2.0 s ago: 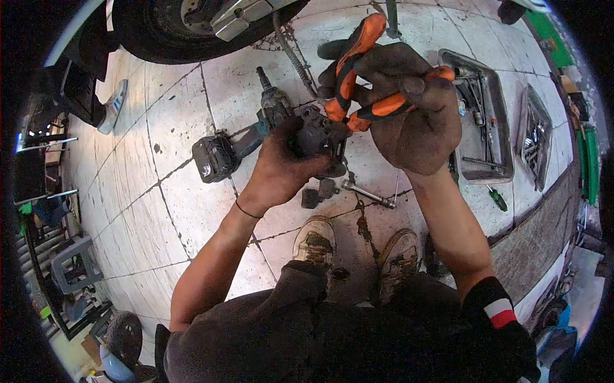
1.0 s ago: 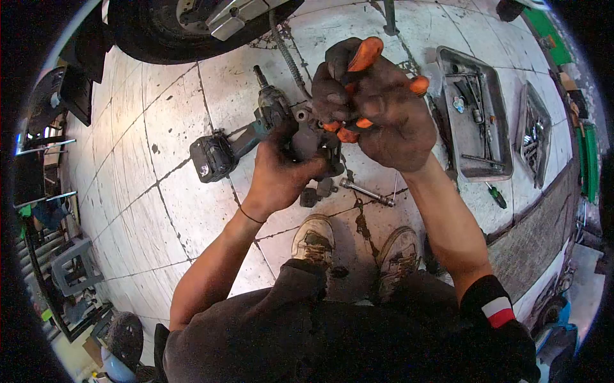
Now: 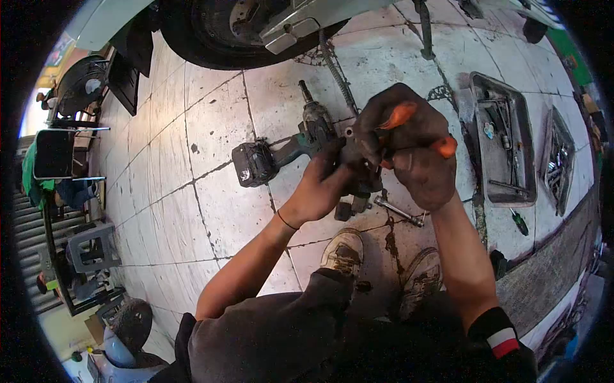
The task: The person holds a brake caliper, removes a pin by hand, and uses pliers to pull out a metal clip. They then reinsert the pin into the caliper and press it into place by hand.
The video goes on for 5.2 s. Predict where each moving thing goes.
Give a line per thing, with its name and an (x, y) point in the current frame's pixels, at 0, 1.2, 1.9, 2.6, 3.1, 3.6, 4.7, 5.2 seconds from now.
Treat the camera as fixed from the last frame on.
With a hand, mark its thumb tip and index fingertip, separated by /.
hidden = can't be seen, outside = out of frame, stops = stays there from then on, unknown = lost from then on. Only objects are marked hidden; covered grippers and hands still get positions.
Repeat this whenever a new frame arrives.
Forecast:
dark metal brake caliper: (357, 155) (368, 158) (363, 162) (350, 164) (344, 166) (354, 169) (359, 165) (359, 168)
orange-handled pliers: (401, 142) (439, 120) (402, 160) (383, 154) (375, 157) (374, 155) (382, 142) (391, 143)
left hand: (356, 168)/(349, 141) (368, 162)/(360, 140) (356, 153)/(364, 146) (358, 193)/(349, 149) (355, 196)/(351, 165) (364, 190)/(359, 164) (370, 186)/(364, 159) (371, 198)/(364, 158)
right hand: (401, 151)/(373, 111) (419, 129)/(414, 69) (377, 174)/(387, 141) (355, 170)/(367, 144) (351, 175)/(371, 140) (364, 171)/(377, 138) (375, 171)/(379, 139) (371, 164)/(387, 136)

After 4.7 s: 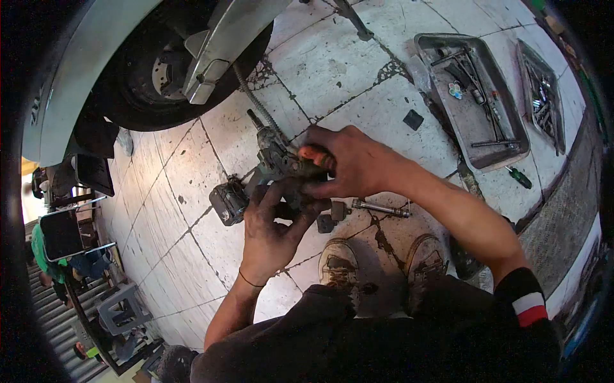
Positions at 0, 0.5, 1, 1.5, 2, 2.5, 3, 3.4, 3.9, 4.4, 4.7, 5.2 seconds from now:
dark metal brake caliper: (297, 190) (299, 192) (301, 193) (306, 189) (305, 188) (306, 188) (307, 187) (293, 203) (302, 193) (306, 188) (306, 191) (301, 191)
orange-handled pliers: (315, 158) (325, 156) (373, 126) (348, 173) (346, 187) (314, 162) (315, 163) (297, 173) (297, 166) (296, 141) (294, 152) (298, 165)
left hand: (315, 206)/(302, 182) (322, 217)/(302, 180) (327, 212)/(305, 168) (327, 204)/(310, 162) (325, 205)/(308, 165) (320, 206)/(304, 174) (327, 204)/(309, 169) (320, 204)/(301, 168) (326, 203)/(306, 169) (328, 203)/(314, 169) (327, 203)/(314, 167) (314, 198)/(300, 162)
right hand: (314, 191)/(313, 154) (307, 186)/(321, 149) (411, 75)/(383, 78) (363, 161)/(364, 117) (322, 202)/(323, 165) (301, 190)/(300, 158) (319, 182)/(325, 165) (310, 185)/(319, 168) (313, 181)/(313, 152) (294, 180)/(293, 140) (319, 178)/(313, 144) (328, 182)/(325, 155)

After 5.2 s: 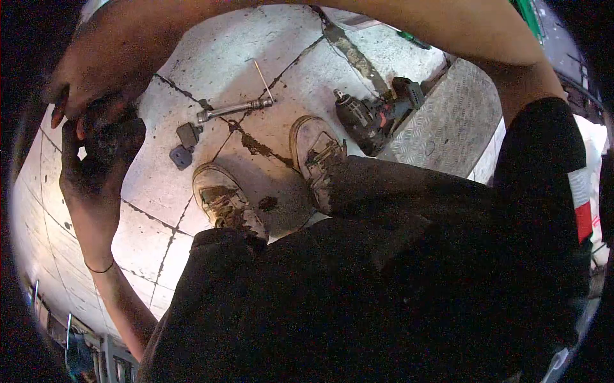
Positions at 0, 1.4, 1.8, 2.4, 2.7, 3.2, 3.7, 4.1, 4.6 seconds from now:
dark metal brake caliper: (107, 142) (101, 132) (99, 131) (100, 131) (96, 140) (94, 155) (94, 142) (94, 135) (85, 153)
orange-handled pliers: (75, 117) (435, 300) (439, 320) (443, 331) (437, 346) (421, 315) hidden hidden hidden
left hand: (124, 140)/(96, 109) (131, 141)/(100, 103) (131, 144)/(103, 102) (131, 144)/(106, 108) (125, 148)/(100, 114) (121, 172)/(97, 135) (130, 149)/(93, 111) (127, 144)/(83, 111) (114, 157)/(66, 109)
right hand: (116, 110)/(106, 81) (472, 345)/(433, 317) (494, 379)/(449, 363) outside outside/(395, 372) (456, 367)/(419, 342) unknown

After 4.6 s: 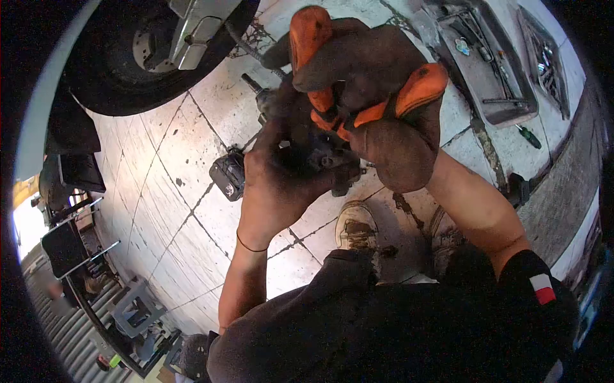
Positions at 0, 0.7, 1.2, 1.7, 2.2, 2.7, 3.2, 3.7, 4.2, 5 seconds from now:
dark metal brake caliper: (319, 151) (307, 157) (321, 134) (300, 131) (299, 137) (302, 137) (309, 144) (314, 136) stops
orange-handled pliers: (353, 101) (284, 89) (297, 57) (466, 10) (447, 56) (420, 108) stops
small metal pin: hidden hidden hidden hidden hidden hidden (334, 126) (327, 138) (333, 139) (332, 137)
left hand: (347, 170)/(307, 103) (339, 170)/(308, 120) (354, 157)/(319, 119) (324, 153)/(309, 119) (317, 159)/(299, 119) (329, 158)/(296, 111) (331, 171)/(304, 118) (344, 162)/(315, 125) (347, 165)/(312, 127) (350, 164)/(317, 128)
right hand: (348, 145)/(309, 64) (280, 127)/(257, 77) (258, 46)/(247, 47) outside (435, 74)/(427, 54) (368, 106)/(358, 98) (346, 127)/(342, 117) (344, 142)/(339, 131) (345, 140)/(344, 131) (343, 136)/(349, 133)

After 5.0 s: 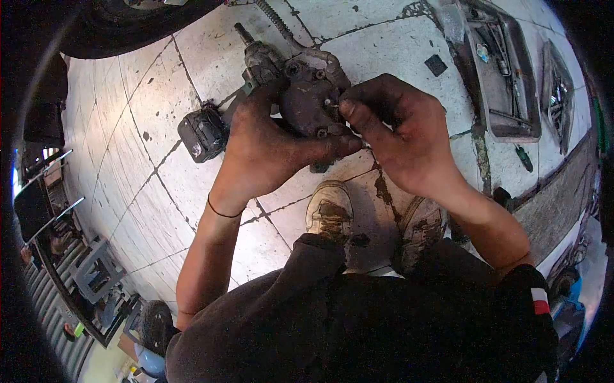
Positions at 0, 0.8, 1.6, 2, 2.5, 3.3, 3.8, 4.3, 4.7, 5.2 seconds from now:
dark metal brake caliper: (312, 103) (318, 103) (316, 104) (288, 115) (300, 116) (343, 88) (349, 88) (353, 85) (345, 87) (343, 83)
small metal pin: (335, 105) (338, 103) (346, 121) hidden hidden (394, 76) (396, 91) (381, 86) (386, 80) (377, 79)
left hand: (351, 142)/(316, 92) (349, 136)/(319, 91) (353, 143)/(316, 89) (318, 159)/(280, 96) (322, 159)/(293, 93) (362, 110)/(335, 49) (350, 86)/(324, 47) (376, 109)/(334, 44) (375, 116)/(339, 48) (379, 116)/(334, 46)
right hand: (350, 107)/(356, 106) (349, 110)/(362, 90) (358, 114)/(355, 113) (387, 101)/(385, 95) (359, 96)/(357, 88) (414, 78)/(410, 68) (413, 102)/(410, 86) (398, 92)/(416, 68) (404, 85)/(428, 77) (405, 79)/(403, 66)

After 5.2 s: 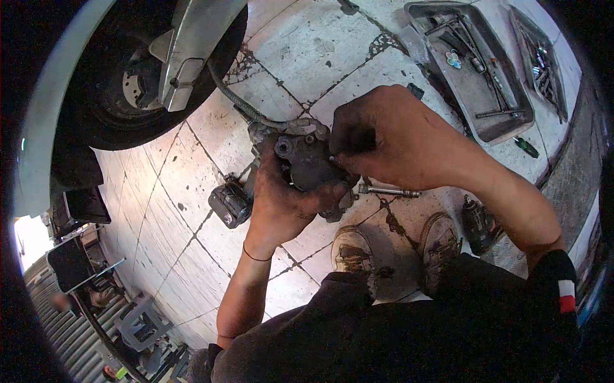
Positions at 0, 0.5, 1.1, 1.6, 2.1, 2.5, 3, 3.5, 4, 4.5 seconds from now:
dark metal brake caliper: (314, 164) (311, 165) (312, 166) (313, 167) (312, 171) (310, 168) (310, 169) (307, 173) (294, 165) (313, 161)
left hand: (343, 183)/(302, 132) (341, 185)/(298, 134) (343, 187)/(294, 135) (340, 194)/(279, 136) (339, 189)/(303, 142) (342, 188)/(298, 143) (340, 189)/(300, 144) (333, 199)/(293, 144) (316, 188)/(289, 142) (306, 175)/(270, 124)
right hand: (353, 150)/(350, 138) (347, 150)/(348, 138) (344, 160)/(347, 144) (342, 162)/(336, 146) (350, 164)/(346, 145) (345, 160)/(347, 143) (345, 164)/(341, 149) (340, 163)/(331, 142) (325, 172)/(315, 152) (321, 176)/(322, 167)

